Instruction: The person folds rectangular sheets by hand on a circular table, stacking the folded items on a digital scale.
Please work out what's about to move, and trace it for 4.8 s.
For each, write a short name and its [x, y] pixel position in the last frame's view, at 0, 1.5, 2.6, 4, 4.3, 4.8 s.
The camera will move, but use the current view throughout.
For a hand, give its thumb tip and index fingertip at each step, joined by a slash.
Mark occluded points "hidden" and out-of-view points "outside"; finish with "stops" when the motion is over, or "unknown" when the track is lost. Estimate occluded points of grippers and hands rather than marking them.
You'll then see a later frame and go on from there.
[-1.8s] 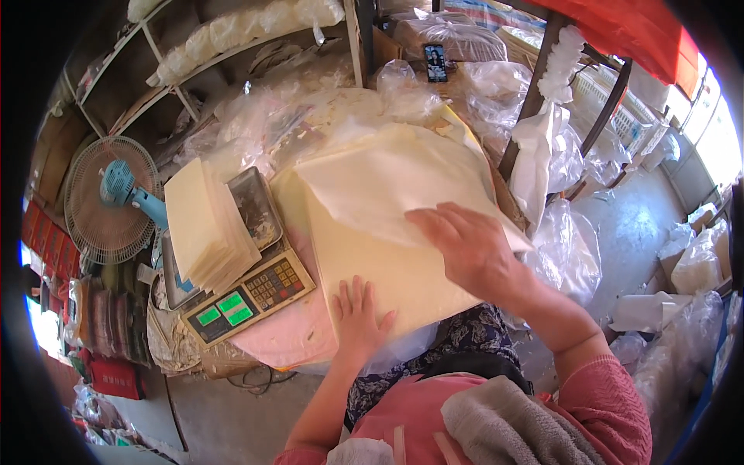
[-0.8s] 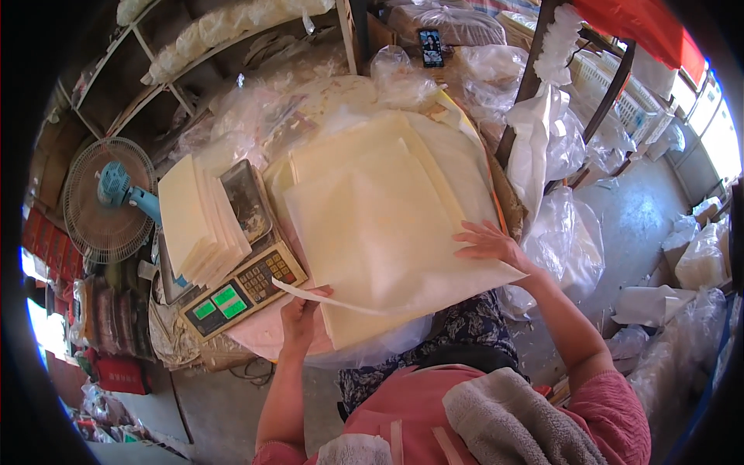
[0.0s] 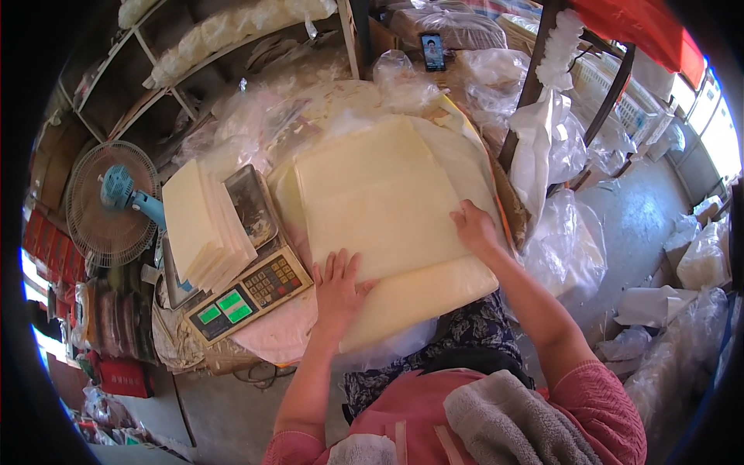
thin pale yellow sheet: [378, 209] [350, 231] [385, 238] [244, 196] [187, 209] [181, 215]
left hand: [374, 283]/[356, 256] [305, 274]/[274, 255] [344, 283]/[331, 260] [256, 256]/[214, 227] [178, 244]/[167, 224] [301, 312]/[276, 294]
right hand: [454, 214]/[463, 211] [412, 268]/[386, 256] [440, 275]/[427, 238] [401, 288]/[397, 259] [400, 285]/[395, 258] [379, 331]/[372, 323]

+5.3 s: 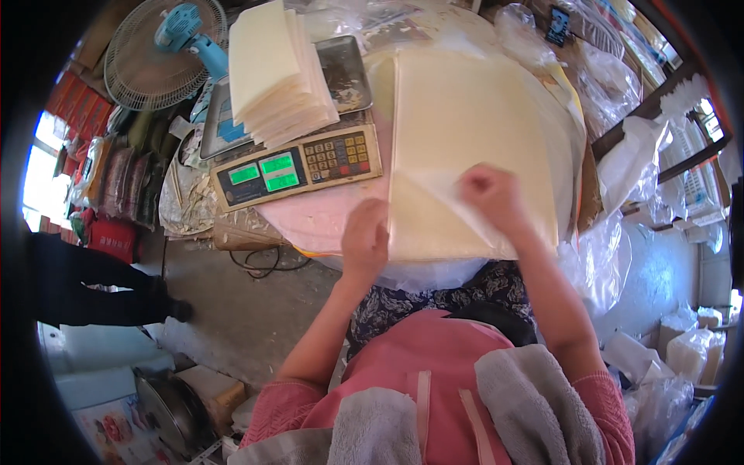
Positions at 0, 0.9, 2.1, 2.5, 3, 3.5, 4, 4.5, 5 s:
thin pale yellow sheet: [467, 151] [502, 142] [468, 131] [483, 123] [458, 125] [461, 163] [461, 159] [468, 159] [479, 154]
left hand: [383, 223]/[380, 201] [441, 216]/[422, 167] [449, 205]/[441, 165] [434, 198]/[451, 165] [417, 192]/[400, 154] [433, 192]/[415, 156] [422, 201]/[426, 168] [446, 163]/[434, 134] [448, 163]/[437, 137]
right hand: [458, 195]/[460, 185] [517, 229]/[505, 192] [529, 182]/[541, 160] [506, 207]/[492, 206] [527, 207]/[517, 180] [513, 206]/[519, 201] [512, 219]/[513, 173] [516, 169]/[526, 170] [524, 159]/[541, 139]

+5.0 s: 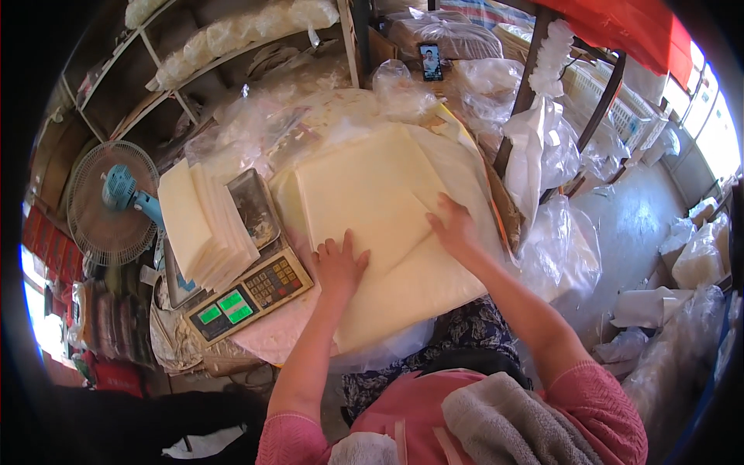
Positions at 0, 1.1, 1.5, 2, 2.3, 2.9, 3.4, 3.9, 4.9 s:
thin pale yellow sheet: [386, 232] [166, 227] [196, 227] stops
thin pale yellow sheet: hidden [380, 226] [380, 226] [380, 226] [380, 226] [380, 226] [380, 236] [375, 189] [395, 243]
left hand: [363, 253]/[347, 233] [162, 218]/[160, 211] [227, 192]/[213, 183] unknown
right hand: [424, 220]/[433, 192] [354, 285]/[346, 256] [238, 281]/[221, 252] [238, 278]/[216, 255] [219, 380]/[203, 355] [376, 313]/[369, 306] [377, 283]/[380, 281] [409, 225]/[387, 210] [482, 246]/[478, 230]

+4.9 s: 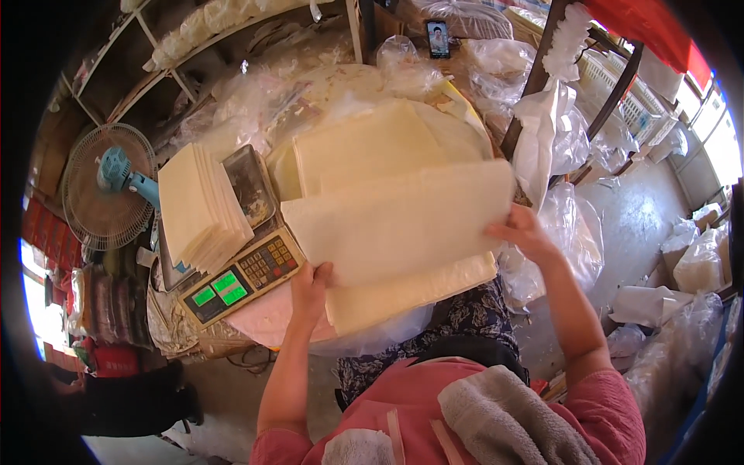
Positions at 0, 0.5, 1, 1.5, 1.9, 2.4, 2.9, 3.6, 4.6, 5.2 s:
thin pale yellow sheet: [398, 221] [393, 208] [398, 203] [385, 232] [380, 225] [394, 230] [394, 218] [391, 224] [159, 181] [183, 192]
left hand: [329, 265]/[328, 264] [384, 272]/[367, 243] [343, 273]/[346, 251] [352, 295]/[350, 275] [381, 271]/[360, 238] [347, 241]/[337, 242] [368, 226]/[350, 203] unknown
right hand: [488, 229]/[485, 212] [460, 203]/[473, 173] [388, 263]/[379, 226] [446, 273]/[439, 260] [433, 233]/[445, 194] [459, 230]/[463, 227] [438, 210]/[449, 206] [418, 225]/[415, 197] [410, 283]/[407, 256] [387, 303]/[379, 299]

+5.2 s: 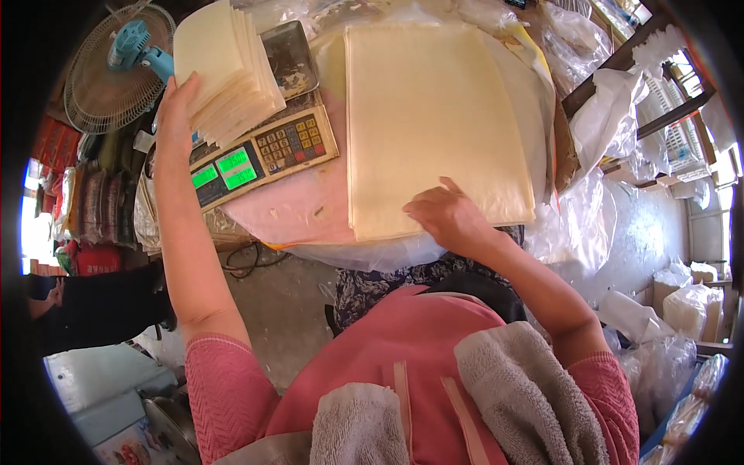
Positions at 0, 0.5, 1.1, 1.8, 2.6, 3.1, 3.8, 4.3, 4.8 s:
thin pale yellow sheet: [432, 128] [432, 128] [446, 104] [475, 92] [456, 130] [455, 125] [449, 103] [446, 111] [438, 137]
left hand: [198, 73]/[191, 68] [260, 138]/[217, 120] [428, 201]/[403, 156] [413, 202]/[391, 163] [358, 182]/[366, 179] [359, 165]/[357, 157] [417, 184]/[409, 143] [360, 171]/[370, 147] [369, 169]/[359, 132]
right hand: [419, 217]/[411, 211] [370, 221]/[373, 221] [466, 149]/[448, 133] [513, 170]/[512, 132] [540, 220]/[534, 193] [523, 186]/[526, 189] [517, 156]/[534, 135] [468, 164]/[472, 134] [487, 202]/[478, 185]

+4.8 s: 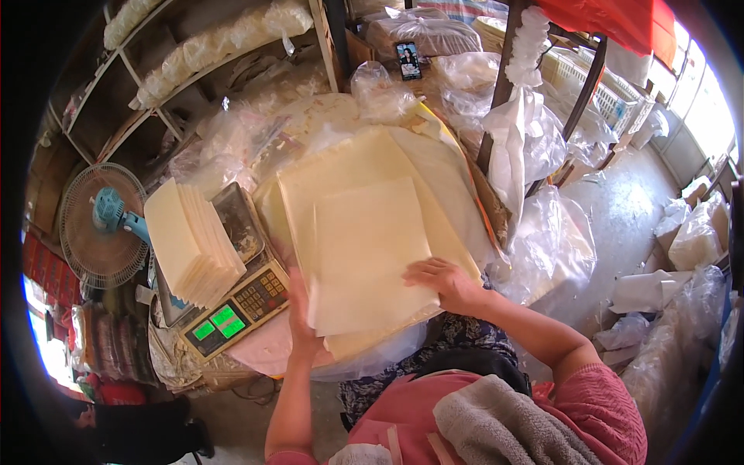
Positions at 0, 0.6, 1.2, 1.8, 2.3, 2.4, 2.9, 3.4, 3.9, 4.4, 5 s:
thin pale yellow sheet: [370, 256] [365, 247] [371, 242] [374, 244] [391, 255] [363, 259] [168, 223] stops
thin pale yellow sheet: hidden hidden hidden hidden hidden hidden [343, 251] [343, 251] [351, 254] [320, 162] [363, 246]
left hand: [327, 299]/[308, 274] [360, 299]/[341, 269] [327, 253]/[313, 253] [353, 251]/[338, 232] [383, 291]/[374, 283] [368, 297]/[351, 276] [158, 249]/[145, 232] [234, 300]/[202, 288] [336, 329]/[339, 311] [377, 308]/[343, 284] [331, 317]/[338, 309]
right hand: [427, 294]/[412, 285] [398, 265]/[399, 217] [415, 225]/[431, 226] [397, 239]/[395, 212] [404, 264]/[404, 248] [382, 271]/[380, 249] [375, 286]/[367, 273] [367, 331]/[361, 329] [374, 268]/[375, 263] [394, 183]/[363, 156] [459, 312]/[427, 299]

